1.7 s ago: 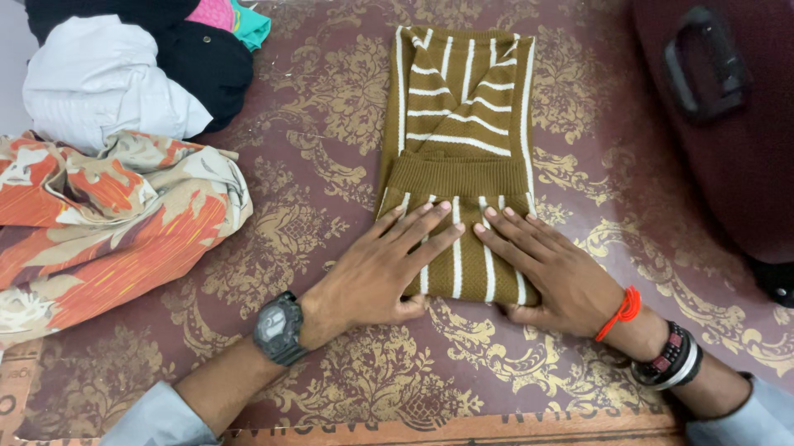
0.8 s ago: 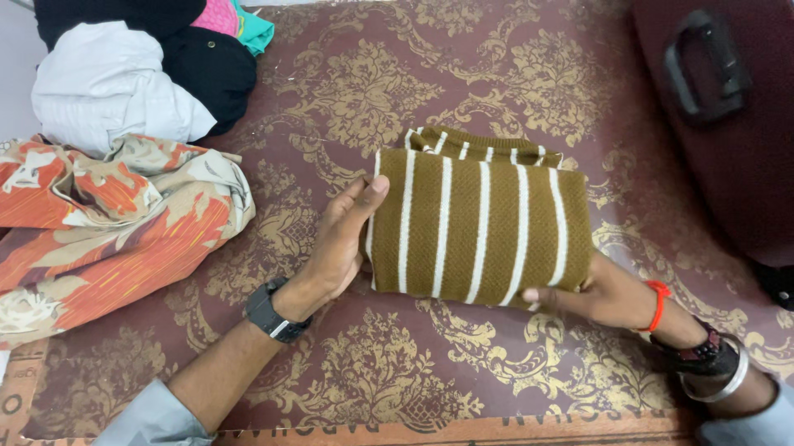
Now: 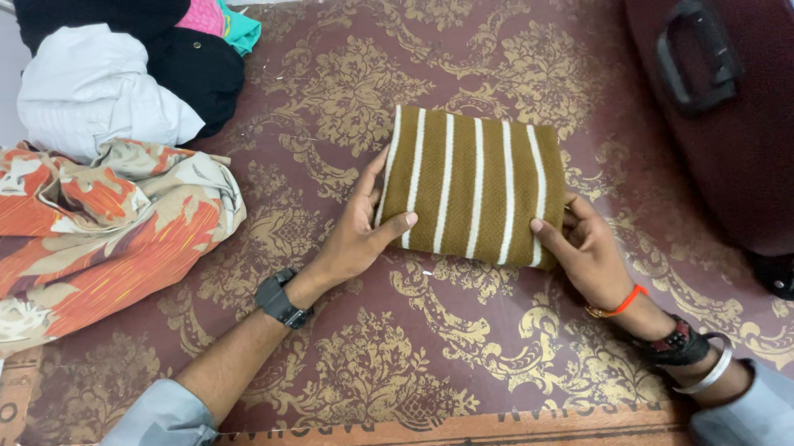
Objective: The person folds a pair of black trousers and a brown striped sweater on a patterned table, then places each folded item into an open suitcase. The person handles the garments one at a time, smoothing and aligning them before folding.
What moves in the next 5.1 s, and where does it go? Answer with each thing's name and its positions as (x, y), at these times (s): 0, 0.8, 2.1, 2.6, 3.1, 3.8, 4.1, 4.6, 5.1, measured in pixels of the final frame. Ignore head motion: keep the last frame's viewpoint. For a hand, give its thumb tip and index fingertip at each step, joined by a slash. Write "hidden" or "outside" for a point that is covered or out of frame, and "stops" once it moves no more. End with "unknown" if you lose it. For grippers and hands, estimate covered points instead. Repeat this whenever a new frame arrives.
brown sweater with white stripes: (473, 187) (479, 182) (484, 180) (477, 184) (492, 113) (456, 179) stops
left hand: (415, 218)/(388, 149) (418, 217)/(412, 165) (460, 169)/(441, 116) (426, 157)/(421, 143) (415, 144)/(411, 99) (417, 166)/(412, 129) (462, 187)/(452, 124) (421, 153)/(373, 114) (410, 151)/(383, 109)
right hand: (539, 224)/(537, 202) (541, 221)/(552, 182) (504, 185)/(537, 125) (533, 163)/(541, 151) (553, 144)/(577, 92) (522, 177)/(501, 139) (490, 201)/(479, 144) (514, 178)/(535, 155) (522, 175)/(517, 136)

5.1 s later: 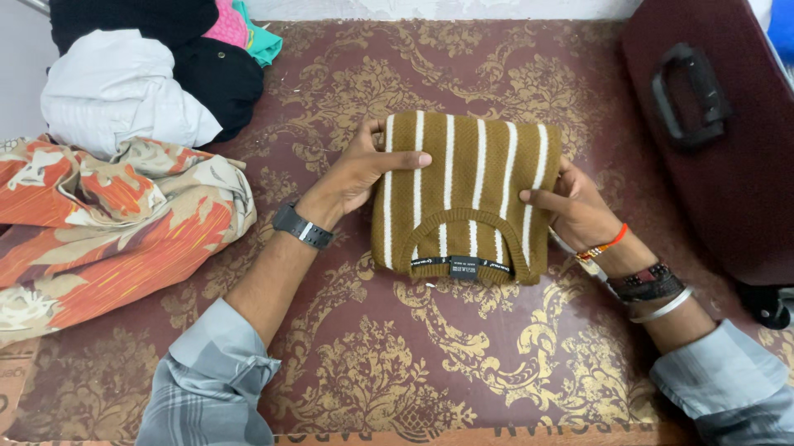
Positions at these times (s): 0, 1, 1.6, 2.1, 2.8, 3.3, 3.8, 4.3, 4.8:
brown sweater with white stripes: (466, 196) (495, 201) (546, 220) (527, 235) (508, 235) (551, 256) (669, 221) outside outside
left hand: (422, 163)/(397, 123) (460, 183)/(441, 138) (513, 240)/(537, 237) (524, 307)/(545, 290) (475, 194)/(468, 166) (500, 252)/(502, 220) (599, 231)/(597, 193) outside (769, 210)/(765, 117)
right hand: (525, 195)/(521, 158) (525, 207)/(512, 180) (559, 212)/(533, 167) (563, 207)/(534, 173) (554, 264)/(534, 240) (610, 276)/(575, 256) outside/(743, 238) outside outside

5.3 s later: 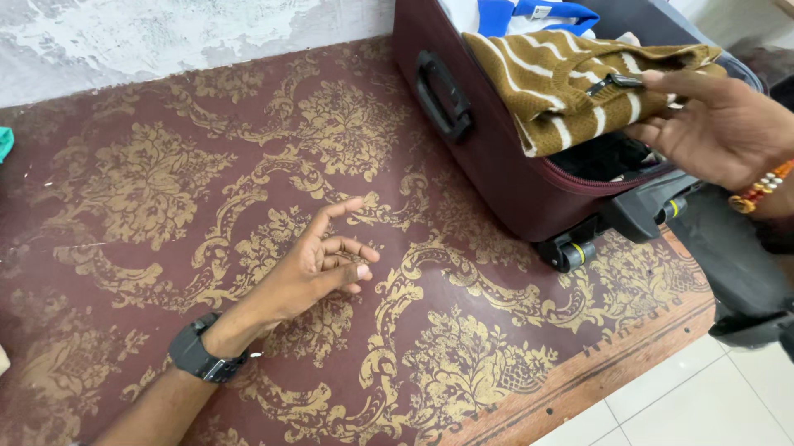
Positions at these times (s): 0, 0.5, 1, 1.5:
brown sweater with white stripes: (583, 87) (562, 104) (560, 105) (550, 110)
left hand: (363, 268)/(358, 201) (352, 297)/(353, 231) (345, 306)/(353, 246) (345, 307)/(353, 254)
right hand: (659, 73)/(637, 63) (599, 180)/(585, 87) (595, 176)/(537, 138) (511, 138)/(500, 69)

